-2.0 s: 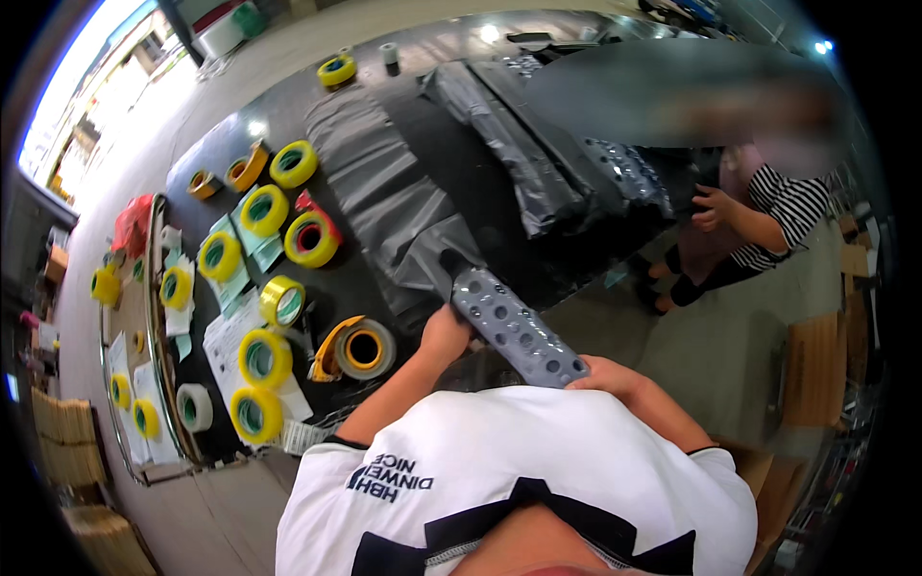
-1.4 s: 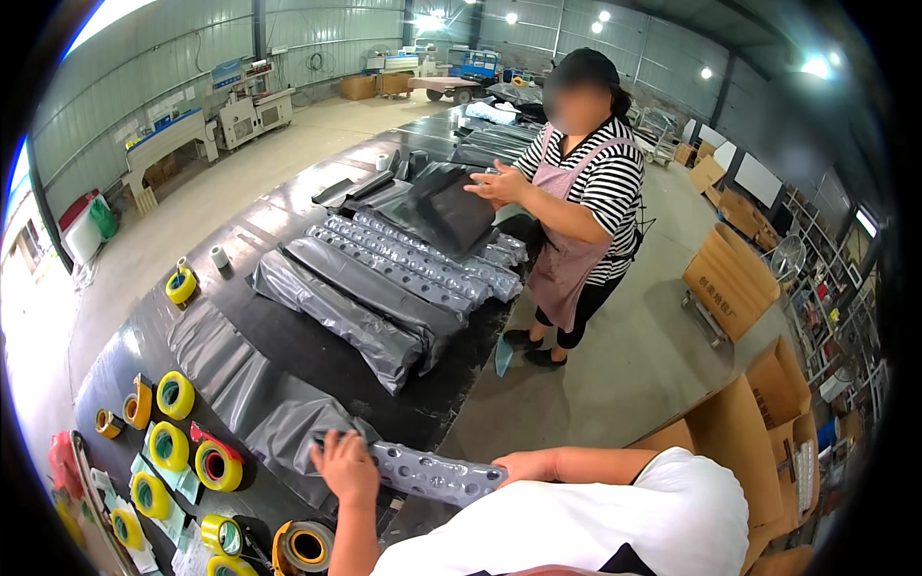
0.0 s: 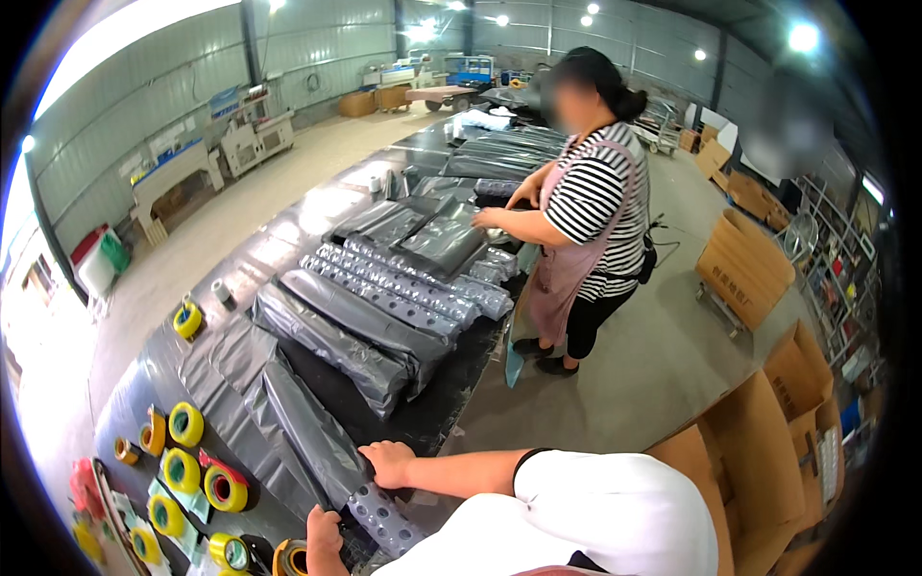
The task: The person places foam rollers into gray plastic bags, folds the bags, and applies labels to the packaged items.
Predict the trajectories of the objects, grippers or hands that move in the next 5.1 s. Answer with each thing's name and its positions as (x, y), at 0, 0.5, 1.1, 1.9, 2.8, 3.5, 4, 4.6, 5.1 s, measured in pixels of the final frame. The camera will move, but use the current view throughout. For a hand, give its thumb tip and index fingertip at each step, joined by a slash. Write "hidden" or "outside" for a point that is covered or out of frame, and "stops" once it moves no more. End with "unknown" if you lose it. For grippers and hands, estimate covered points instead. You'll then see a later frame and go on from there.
gray plastic bag: (300, 425) (315, 449) (311, 448) (323, 468) (310, 467) (321, 458) (286, 428) (268, 406) (288, 359)
left hand: (333, 512)/(330, 504) (395, 540)/(396, 527) (389, 541)/(389, 527) (421, 559)/(421, 557) (405, 561)/(396, 550) (373, 546)/(383, 518) (312, 497)/(327, 506) (323, 474)/(322, 472) (341, 409)/(341, 409)
right hand: (377, 472)/(362, 446) (449, 524)/(439, 516) (447, 501)/(425, 488) (412, 530)/(399, 534) (466, 539)/(460, 536) (434, 475)/(407, 485) (361, 433)/(374, 448) (336, 476)/(345, 440) (356, 426)/(365, 403)

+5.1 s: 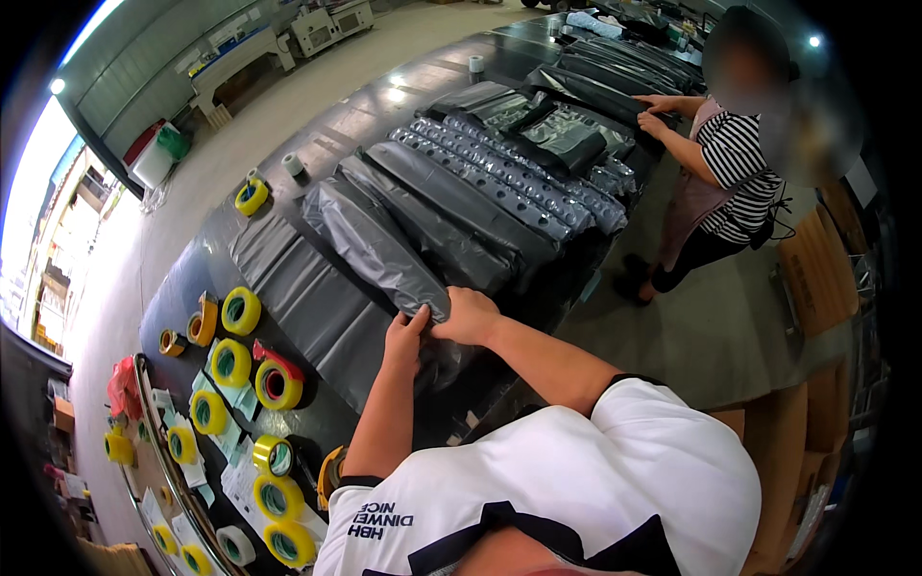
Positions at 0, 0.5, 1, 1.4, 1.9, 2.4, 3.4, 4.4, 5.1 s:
gray plastic bag: (372, 248) (379, 239) (377, 246) (383, 234) (420, 241) stops
dimpled gray roller: (483, 180) (482, 176) (532, 187) (521, 205) (448, 342) (430, 399) (471, 401) (450, 421) (470, 422)
gray plastic bag: (310, 305) (310, 305) (310, 305) (310, 305) (314, 309) (315, 295) (337, 305) (365, 320) (367, 345)
left hand: (422, 307)/(421, 305) (436, 285)/(384, 290) (429, 275)/(377, 281) (448, 252)/(395, 253) (387, 392)/(382, 369) (372, 372)/(371, 370) (441, 384)/(433, 387) (450, 412)/(445, 407) (457, 435)/(452, 436)
right hand: (439, 329)/(452, 303) (532, 252)/(553, 230) (614, 217)/(590, 224) (599, 281)/(583, 262) (583, 388)/(549, 355) (549, 438)/(530, 395) (583, 411)/(544, 406) (469, 421)/(455, 391) (506, 443)/(511, 417)

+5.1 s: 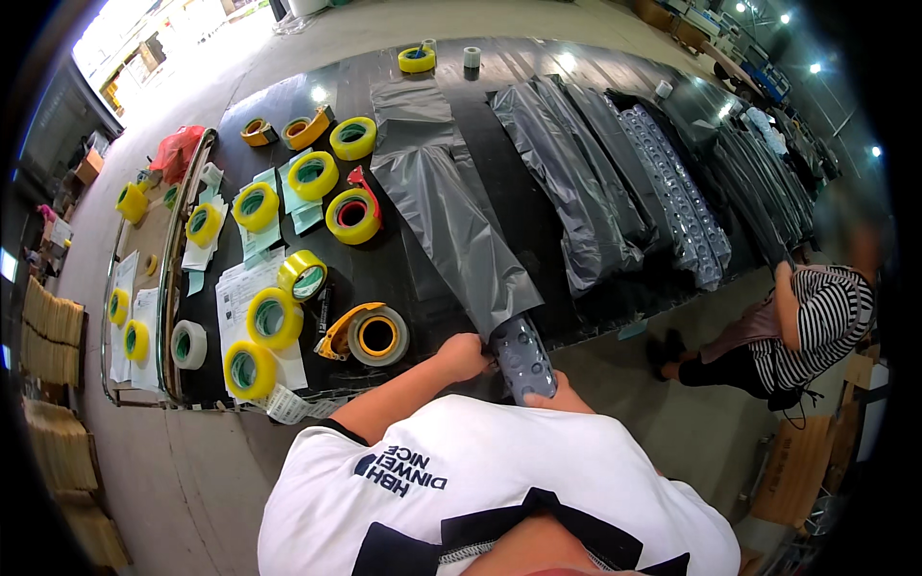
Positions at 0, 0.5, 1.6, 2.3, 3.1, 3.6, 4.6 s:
gray plastic bag: (454, 238) (509, 266) (499, 260) (501, 281) (503, 275) (488, 266) (487, 199)
left hand: (489, 363)/(482, 361) (501, 409)/(500, 397) (484, 361)/(481, 372) (472, 405)/(474, 399) (463, 375)/(475, 370) (451, 362)/(479, 338) (450, 277)/(447, 299)
right hand: (527, 396)/(538, 378) (525, 397)/(537, 384) (560, 351)/(559, 353) (495, 395)/(486, 386) (498, 422)/(502, 417) (607, 400)/(615, 396) (536, 257)/(535, 274)

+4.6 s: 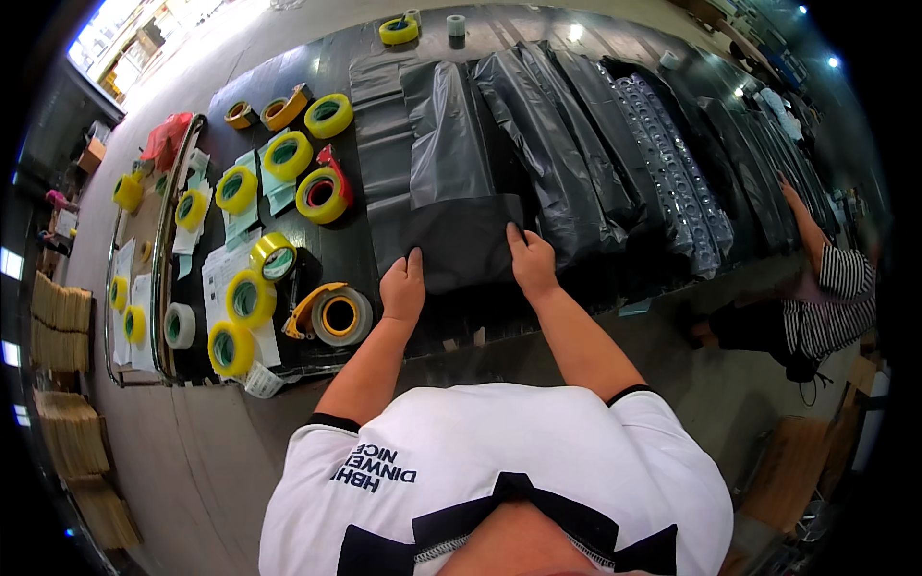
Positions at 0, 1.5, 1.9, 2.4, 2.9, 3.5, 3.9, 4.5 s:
gray plastic bag: (454, 173) (491, 136) (489, 139) (497, 129) (549, 152) stops
dimpled gray roller: (666, 173) (646, 140) (642, 129) (700, 166) (626, 153) (514, 258) (477, 305) (493, 301)
gray plastic bag: (383, 158) (383, 158) (383, 158) (383, 158) (383, 158) (407, 161) (414, 147) (410, 152)
left hand: (416, 254)/(415, 276) (522, 201)/(475, 184) (519, 183)/(465, 164) (528, 169)/(485, 142) (499, 184)/(487, 174) (408, 267)/(414, 258) (414, 229)/(412, 232) (415, 245)/(404, 235)
right hand: (507, 234)/(508, 251) (660, 209)/(680, 200) (650, 193)/(674, 183) (721, 248)/(714, 232) (672, 295)/(656, 261) (562, 387)/(562, 344) (560, 401)/(556, 382) (566, 403)/(558, 380)

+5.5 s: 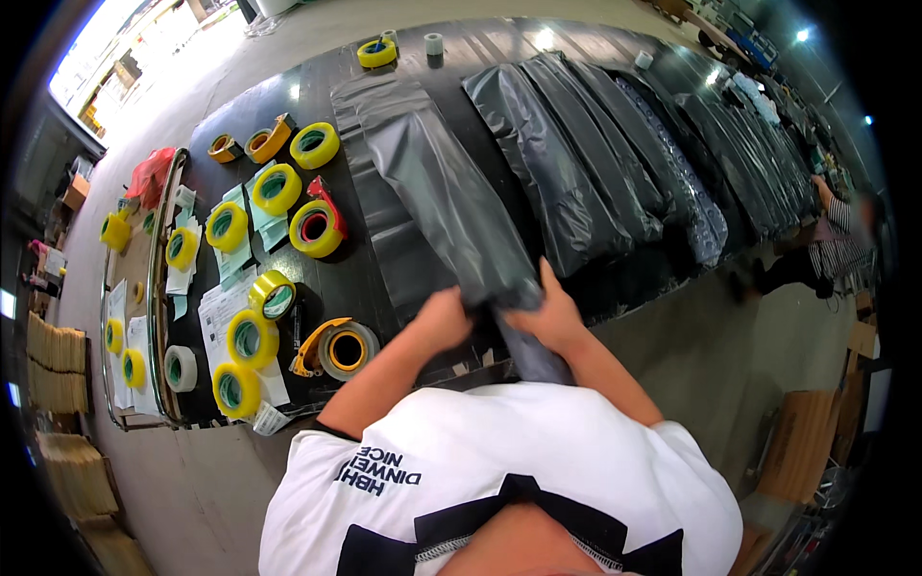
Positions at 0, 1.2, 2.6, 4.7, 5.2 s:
gray plastic bag: (447, 202) (434, 223) (419, 197) (439, 224) (429, 211)
left hand: (471, 321)/(470, 302) (456, 355)/(451, 347) (444, 290)/(437, 288) (416, 364)/(410, 333) (433, 335)/(444, 307)
right hand: (511, 320)/(542, 269) (546, 318)/(541, 310) (455, 271)/(452, 274) (641, 392)/(643, 383) (509, 290)/(483, 297)

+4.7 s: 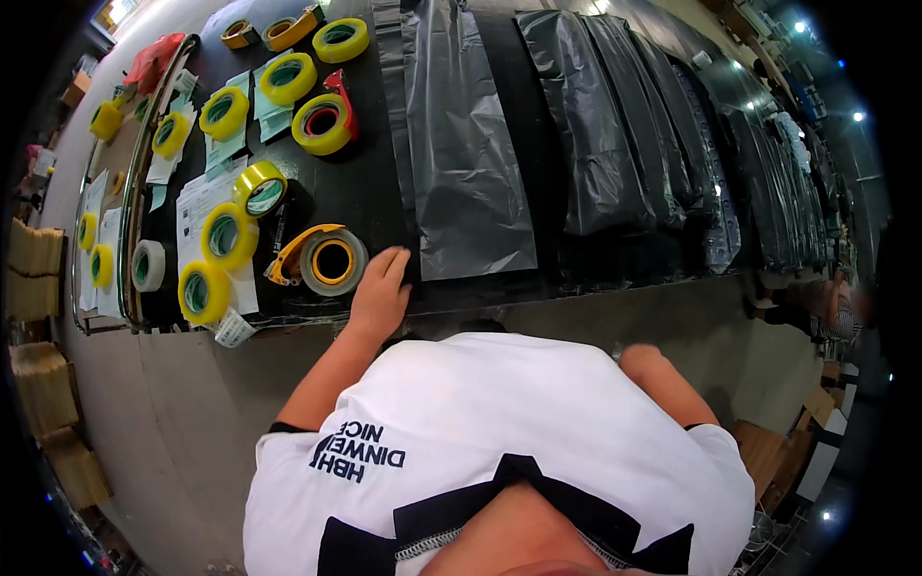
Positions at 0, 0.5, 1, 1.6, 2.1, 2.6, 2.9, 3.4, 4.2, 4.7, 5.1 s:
gray plastic bag: (464, 144) (457, 128) (476, 139) (462, 98) (458, 79) (469, 65) (503, 91) (493, 100) (466, 88) stops
bundle of gray plastic bags: (728, 151) (728, 151) (728, 151) (728, 151) (728, 151) (728, 151) (728, 151) (711, 131) (703, 131) (689, 99) (657, 49)
left hand: (404, 290)/(406, 255) (428, 262)/(448, 234) (435, 243)/(454, 231) (419, 168)/(422, 190) (461, 162)/(458, 136) (481, 124)/(466, 126) (525, 150)/(512, 149) (531, 132)/(506, 88) (708, 109)/(675, 89) (681, 55)/(681, 41) (639, 37)/(645, 27)
right hand: (621, 373)/(625, 365) (523, 233)/(494, 232) (548, 238)/(526, 230) (523, 177)/(521, 194) (459, 155)/(469, 141) (478, 123)/(496, 123) (625, 146)/(640, 116) (734, 222)/(748, 202) (743, 202)/(749, 187) (737, 144)/(736, 130) (708, 88)/(702, 73)

